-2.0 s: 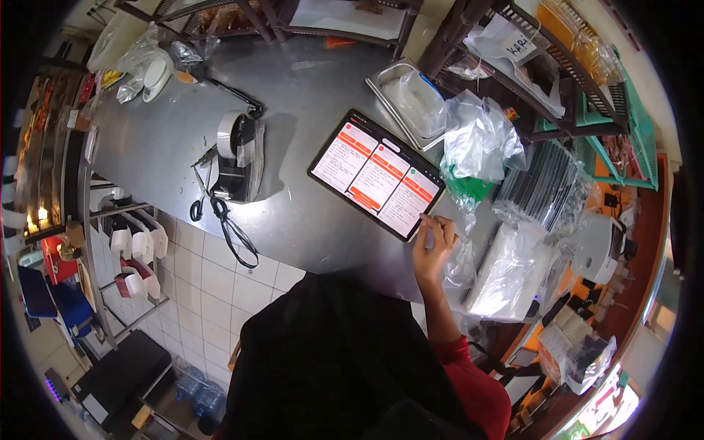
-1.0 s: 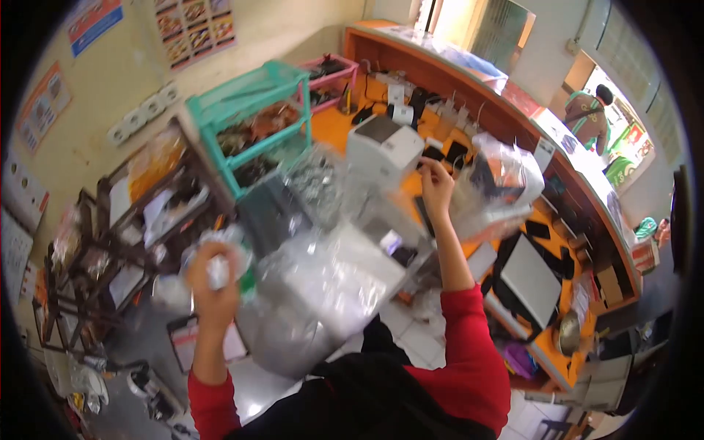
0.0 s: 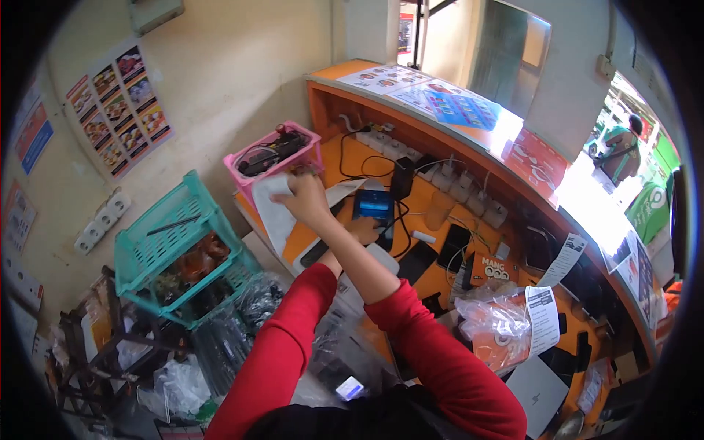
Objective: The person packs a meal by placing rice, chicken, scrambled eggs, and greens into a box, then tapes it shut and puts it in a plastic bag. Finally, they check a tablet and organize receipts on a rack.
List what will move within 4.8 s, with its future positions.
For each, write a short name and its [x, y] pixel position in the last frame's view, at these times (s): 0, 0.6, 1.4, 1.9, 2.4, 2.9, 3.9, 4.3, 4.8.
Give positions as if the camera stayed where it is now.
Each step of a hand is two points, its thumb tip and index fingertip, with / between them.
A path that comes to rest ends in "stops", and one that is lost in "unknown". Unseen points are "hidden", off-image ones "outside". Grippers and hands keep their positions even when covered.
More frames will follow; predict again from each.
printed receipt (Bang Katsu order): [275, 211] outside hidden hidden hidden hidden hidden hidden hidden
left hand: [376, 228]/[378, 221] outside unknown
right hand: [281, 200]/[300, 201] outside unknown

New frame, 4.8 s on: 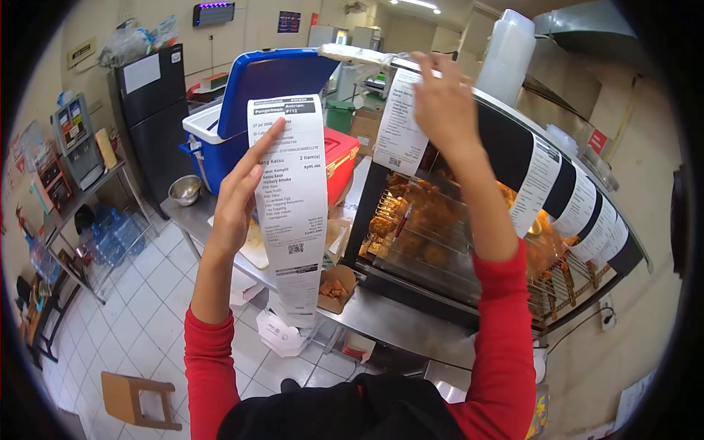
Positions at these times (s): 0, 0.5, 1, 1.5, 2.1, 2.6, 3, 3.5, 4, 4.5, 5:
printed receipt (Bang Katsu order): [290, 181] [328, 199] [403, 243] [366, 315] [380, 299] [414, 110] [420, 129] [420, 136] [450, 133] [469, 142] [485, 147]
printed receipt (two-item order): [297, 295] [313, 293] [348, 321] [332, 328] [324, 321] [313, 221] [268, 251] [358, 172] [386, 140] [403, 148] [417, 144]
printed receipt (one-item order): hidden hidden hidden hidden hidden [361, 273] [332, 270] [338, 241] [384, 185] [381, 201] [392, 200]
printed receipt (Ayam Bang order): [401, 121] [461, 153] [479, 155] [479, 155] [479, 155] [479, 155] [479, 155] [479, 155] [479, 155] [479, 155] [507, 171]
long curled printed receipt: [535, 185] [535, 185] [535, 185] [535, 185] [535, 185] [535, 185] [535, 185] [535, 185] [535, 185] [536, 206] [536, 209]
left hand: [260, 170]/[277, 126] [326, 213]/[305, 136] [349, 294]/[350, 294] [348, 295]/[347, 295] [350, 293]/[357, 274] [304, 173]/[296, 156] [238, 197]/[229, 184] [393, 114]/[401, 96] [447, 104]/[453, 87] [473, 114]/[481, 100] [484, 110]/[494, 92]
right hand: [432, 89]/[427, 58] [469, 133]/[487, 100] [434, 233]/[476, 200] [362, 304]/[363, 296] [399, 310]/[409, 299] [438, 87]/[442, 62] [439, 93]/[436, 73] [441, 96]/[448, 86] [523, 133]/[529, 99] [550, 151]/[554, 139] [529, 148]/[537, 130]

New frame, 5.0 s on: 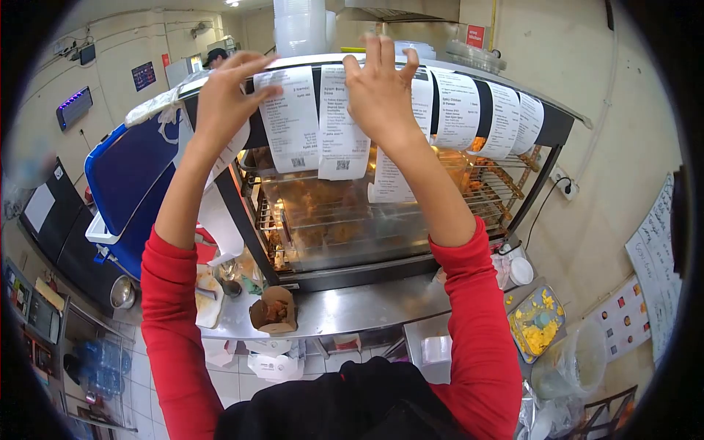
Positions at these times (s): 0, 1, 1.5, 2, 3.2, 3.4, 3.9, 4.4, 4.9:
printed receipt (two-item order): [220, 165] [303, 317] [305, 330] [336, 278] [240, 135] [233, 153] [232, 152] [246, 149] [252, 145]
printed receipt (one-item order): [225, 233] [279, 359] [279, 342] [231, 325] [204, 147] [199, 161] [200, 158] stops
printed receipt (Ayam Bang order): [343, 123] [336, 111] stops
left hand: [273, 82]/[274, 55] [293, 307]/[289, 301] [279, 307]/[281, 305] [229, 282]/[235, 284] [196, 120]/[192, 92] [194, 123]/[192, 94] [196, 117]/[198, 91] [195, 114]/[201, 91] [193, 111]/[194, 90]
right hand: [354, 84]/[352, 59] [290, 297]/[276, 281] [297, 315]/[299, 304] [395, 254]/[402, 250] [214, 94]/[184, 68] [215, 93]/[198, 70] [222, 98]/[220, 83] [222, 93]/[222, 87] [225, 89]/[225, 84]

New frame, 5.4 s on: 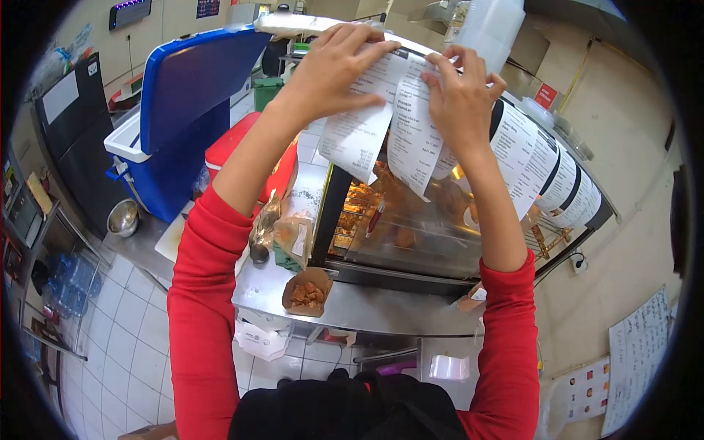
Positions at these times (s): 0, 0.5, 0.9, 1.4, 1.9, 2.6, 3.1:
printed receipt (Bang Katsu order): [445, 159] [443, 148] [445, 147] [460, 129] [476, 136] [485, 128] [485, 128]
printed receipt (two-item order): [415, 130] [411, 122] [409, 117] [410, 114] [421, 114] [422, 114] [456, 126]
printed receipt (one-item order): [357, 123] [354, 131] [356, 140] [358, 138] [371, 142] [363, 144] [423, 125]
short printed receipt (Spicy Chicken order): [559, 181] [559, 181] [559, 181] [559, 181] [559, 181] [566, 183] [578, 196]
left hand: [382, 90]/[400, 45] [361, 120]/[398, 46] [370, 127]/[402, 46] [414, 86]/[433, 57] [429, 92]/[447, 65] [433, 102]/[450, 66] [438, 254]/[449, 256]
right hand: [432, 74]/[432, 63] [433, 73]/[436, 63] [429, 77]/[434, 64] [472, 105]/[481, 80] [484, 99]/[487, 90] [568, 169]/[575, 152] [578, 238]/[581, 236]

